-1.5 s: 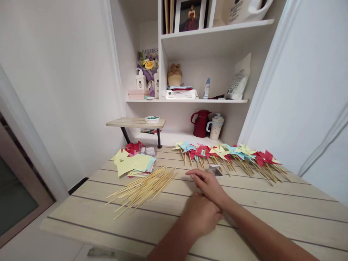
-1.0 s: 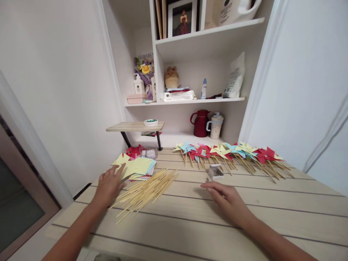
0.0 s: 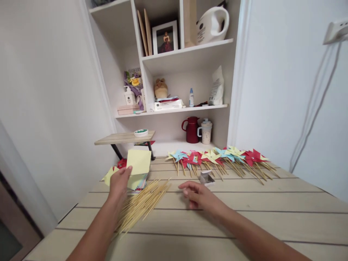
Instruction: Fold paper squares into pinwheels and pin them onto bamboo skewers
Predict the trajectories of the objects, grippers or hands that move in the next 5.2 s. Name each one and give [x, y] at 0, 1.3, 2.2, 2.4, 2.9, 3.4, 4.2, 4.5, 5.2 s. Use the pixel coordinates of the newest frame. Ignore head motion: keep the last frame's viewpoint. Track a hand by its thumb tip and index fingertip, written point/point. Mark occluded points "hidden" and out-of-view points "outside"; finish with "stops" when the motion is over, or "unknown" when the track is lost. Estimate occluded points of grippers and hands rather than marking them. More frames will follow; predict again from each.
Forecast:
yellow paper square with diagonal slits: [138, 162] [190, 199] [191, 200] [191, 199] [189, 196] [192, 190] [195, 183] [188, 178] [184, 177]
yellow paper square: hidden hidden [176, 197] [176, 197] [133, 169] [133, 173] [133, 180] stops
yellow paper square: [136, 177] [147, 158] [138, 179] [138, 179] [138, 179] hidden hidden hidden hidden
left hand: [132, 167]/[133, 169] [139, 161]/[139, 161] [165, 206]/[178, 208] [166, 207]/[179, 208] [125, 173]/[130, 172] [151, 158]/[152, 154] [181, 180]/[192, 175] [183, 181]/[184, 168] [179, 177]/[183, 167]
right hand: [183, 190]/[180, 189] [194, 193]/[195, 195] [198, 193]/[196, 192] [198, 193]/[196, 191] [198, 189]/[196, 190] [199, 184]/[199, 185] [208, 185]/[201, 188] [210, 180]/[202, 174] [200, 190]/[193, 178]

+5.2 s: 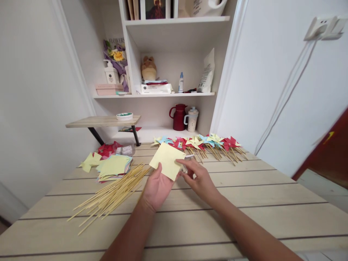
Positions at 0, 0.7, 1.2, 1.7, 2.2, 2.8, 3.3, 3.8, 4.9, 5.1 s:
yellow paper square with diagonal slits: [167, 161] [173, 162] [176, 168] [168, 161] [171, 161] [171, 159] [172, 160] [175, 161] [185, 173] [183, 175]
left hand: [163, 161]/[167, 152] [155, 160]/[173, 156] [169, 166]/[176, 162] [163, 162]/[169, 156] [165, 163]/[171, 155] [168, 163]/[173, 155] [170, 164]/[175, 155] [176, 168]/[177, 157] [182, 177]/[177, 160] [183, 180]/[176, 158]
right hand: [182, 172]/[176, 162] [188, 169]/[185, 172] [190, 169]/[188, 173] [186, 176]/[177, 166] [181, 176]/[177, 172] [182, 170]/[179, 173] [179, 171]/[180, 177] [181, 169]/[183, 175] [185, 173]/[186, 155] [186, 175]/[185, 171]

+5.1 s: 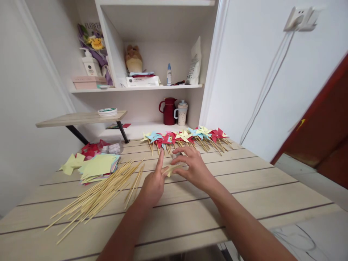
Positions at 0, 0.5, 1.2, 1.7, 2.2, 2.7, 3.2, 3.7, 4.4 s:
yellow paper square with diagonal slits: [171, 170] [178, 156] [169, 163] [168, 164] [164, 166] [168, 166] [161, 165] stops
left hand: [170, 175]/[163, 153] [166, 165]/[154, 148] [166, 165]/[166, 164] [164, 165]/[165, 164] [161, 165]/[161, 167] [163, 166]/[163, 165] [159, 165]/[159, 164] [157, 165]/[159, 165] [160, 166]/[162, 165]
right hand: [174, 170]/[172, 165] [177, 158]/[174, 155] [169, 164]/[169, 162] [168, 165]/[166, 163] [168, 163]/[163, 166] [166, 167]/[164, 166] [172, 161]/[171, 155] [170, 171]/[165, 169] [168, 171]/[168, 172]

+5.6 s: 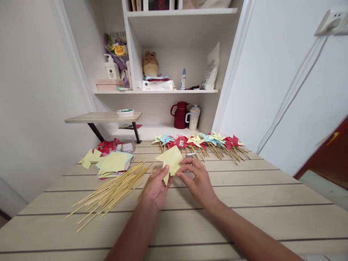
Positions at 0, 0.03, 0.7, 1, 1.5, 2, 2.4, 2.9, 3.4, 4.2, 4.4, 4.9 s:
yellow paper square with diagonal slits: [171, 161] [170, 161] [173, 161] [173, 161] [174, 160] [176, 161] [177, 161] [175, 164] [183, 170] [182, 169] [181, 173] [180, 174]
left hand: [170, 166]/[169, 165] [170, 166]/[170, 165] [176, 167]/[173, 166] [175, 166]/[174, 166] [177, 168]/[176, 168] [179, 169]/[179, 168] [180, 169]/[179, 167] [169, 168]/[170, 165] [174, 172]/[181, 171] [181, 169]/[179, 167] [180, 170]/[178, 171] [180, 171]/[179, 173]
right hand: [178, 171]/[179, 174] [178, 171]/[179, 174] [180, 169]/[182, 173] [181, 169]/[183, 173] [181, 170]/[183, 173] [183, 169]/[187, 175] [184, 169]/[187, 174] [186, 166]/[189, 150] [181, 172]/[183, 171] [182, 169]/[180, 168] [181, 171]/[179, 170] [181, 171]/[179, 171]

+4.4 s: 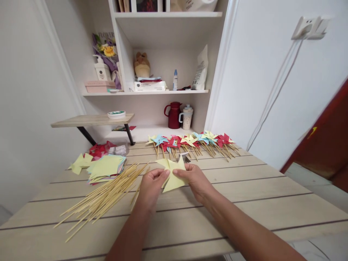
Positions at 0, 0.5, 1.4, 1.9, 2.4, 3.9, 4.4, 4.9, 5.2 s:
yellow paper square with diagonal slits: [173, 174] [172, 175] [161, 171] [162, 167] [163, 167] [171, 173] [178, 165] [174, 170] [174, 171]
left hand: [171, 171]/[170, 172] [172, 172]/[171, 174] [162, 168]/[162, 168] [164, 168]/[163, 169] [166, 168]/[164, 169] [171, 174]/[173, 174] [163, 164]/[153, 154] [176, 172]/[175, 171] [175, 171]/[174, 170]
right hand: [173, 171]/[172, 171] [172, 172]/[171, 172] [167, 182]/[164, 184] [169, 174]/[171, 178] [170, 173]/[173, 178] [173, 174]/[174, 168] [179, 163]/[179, 165] [175, 167]/[175, 169] [175, 168]/[175, 170]

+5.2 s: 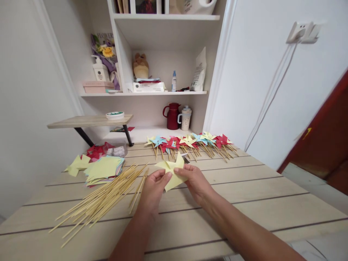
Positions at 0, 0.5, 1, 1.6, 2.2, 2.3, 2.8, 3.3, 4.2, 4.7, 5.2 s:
yellow paper square with diagonal slits: [173, 172] [169, 175] [156, 172] [160, 171] [163, 169] [163, 169] [163, 169] [161, 169] [169, 169] [176, 168] [174, 173]
left hand: [174, 172]/[173, 171] [171, 173]/[170, 175] [155, 169]/[155, 167] [161, 169]/[159, 169] [165, 170]/[164, 170] [165, 170]/[164, 171] [166, 170]/[165, 170] [163, 169]/[161, 168] [170, 171]/[169, 172] [168, 174]/[164, 160] [169, 175]/[172, 173]
right hand: [174, 170]/[174, 171] [172, 171]/[171, 173] [170, 182]/[163, 177] [167, 178]/[166, 180] [170, 173]/[172, 177] [170, 173]/[172, 178] [169, 173]/[172, 177] [172, 167]/[174, 154] [172, 172]/[169, 170] [179, 170]/[178, 171] [178, 174]/[175, 174]

